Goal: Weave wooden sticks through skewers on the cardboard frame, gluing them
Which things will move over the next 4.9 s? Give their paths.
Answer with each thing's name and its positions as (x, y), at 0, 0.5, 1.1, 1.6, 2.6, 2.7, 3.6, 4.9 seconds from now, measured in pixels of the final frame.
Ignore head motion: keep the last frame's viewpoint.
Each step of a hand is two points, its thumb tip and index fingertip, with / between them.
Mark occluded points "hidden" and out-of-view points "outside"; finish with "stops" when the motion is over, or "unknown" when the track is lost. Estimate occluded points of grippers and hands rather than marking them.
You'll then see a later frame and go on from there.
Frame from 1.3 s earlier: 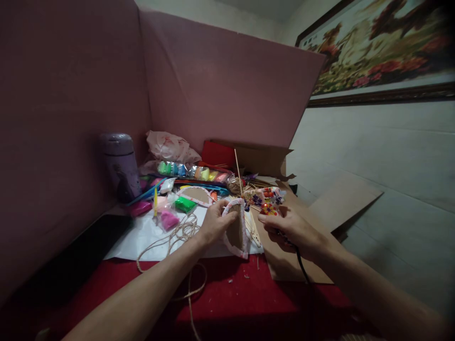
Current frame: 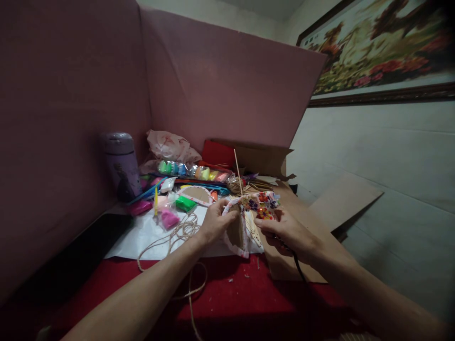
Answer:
half-round cardboard frame with pink trim and attached skewer: (236, 228) (236, 229) (235, 228) (235, 224) (259, 193) (257, 194) (238, 211) (233, 221)
floral hot glue gun: (265, 206) (268, 205) (286, 197) (286, 221) hidden hidden (295, 224) (295, 224)
left hand: (239, 213)/(236, 211) (239, 212)/(234, 210) (238, 212)/(234, 210) (237, 209)/(231, 207) (229, 213)/(235, 213) (230, 216)/(234, 216) (211, 179)/(211, 188) (218, 187)/(213, 192)
right hand: (254, 220)/(266, 225) (256, 217)/(271, 228) (274, 205)/(284, 215) (286, 224)/(286, 213) (262, 189)/(262, 189) (260, 191)/(261, 190) (238, 208)/(239, 210) (233, 216)/(234, 218)

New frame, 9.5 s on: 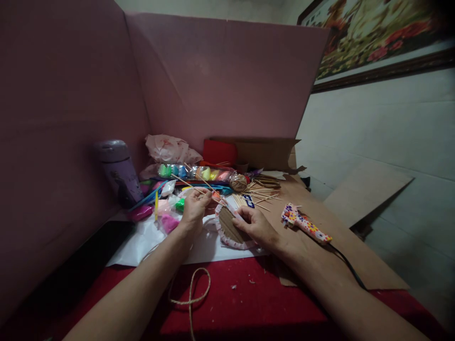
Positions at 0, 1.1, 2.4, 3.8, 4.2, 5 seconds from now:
left hand: (218, 190)/(212, 194) (219, 190)/(212, 193) (220, 192)/(222, 199) stops
right hand: (233, 221)/(236, 223) (225, 205)/(228, 211) stops

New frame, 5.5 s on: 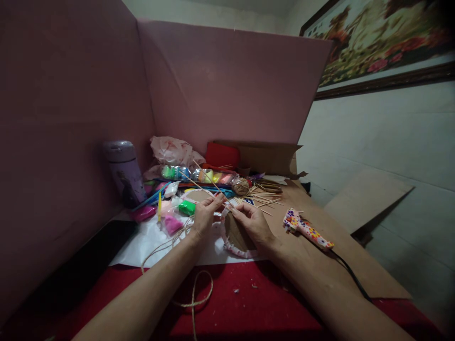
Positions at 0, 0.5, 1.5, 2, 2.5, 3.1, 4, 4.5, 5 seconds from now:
left hand: (224, 193)/(227, 201) (229, 202)/(226, 202) (229, 198)/(228, 203) stops

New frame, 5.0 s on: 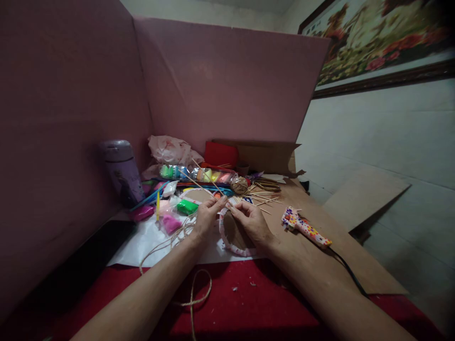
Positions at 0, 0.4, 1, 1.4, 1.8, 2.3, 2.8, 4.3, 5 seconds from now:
thin wooden skewer: (203, 189) (203, 188) (207, 187) (210, 184) (213, 183) (213, 183) (213, 183) (212, 183) (208, 187)
left hand: (228, 197)/(228, 205) (227, 197)/(228, 206) (229, 204)/(230, 203) (229, 205)/(229, 205) (231, 206)/(229, 210) (235, 213)/(231, 212) (235, 209)/(232, 213) (236, 210)/(234, 212) (230, 203)/(230, 206)
right hand: (230, 207)/(230, 213) (230, 207)/(230, 213) (231, 205)/(232, 212) (235, 203)/(235, 209) (237, 202)/(237, 208) (236, 203)/(237, 208) (237, 201)/(236, 207) (237, 201)/(235, 207) (234, 204)/(233, 210)

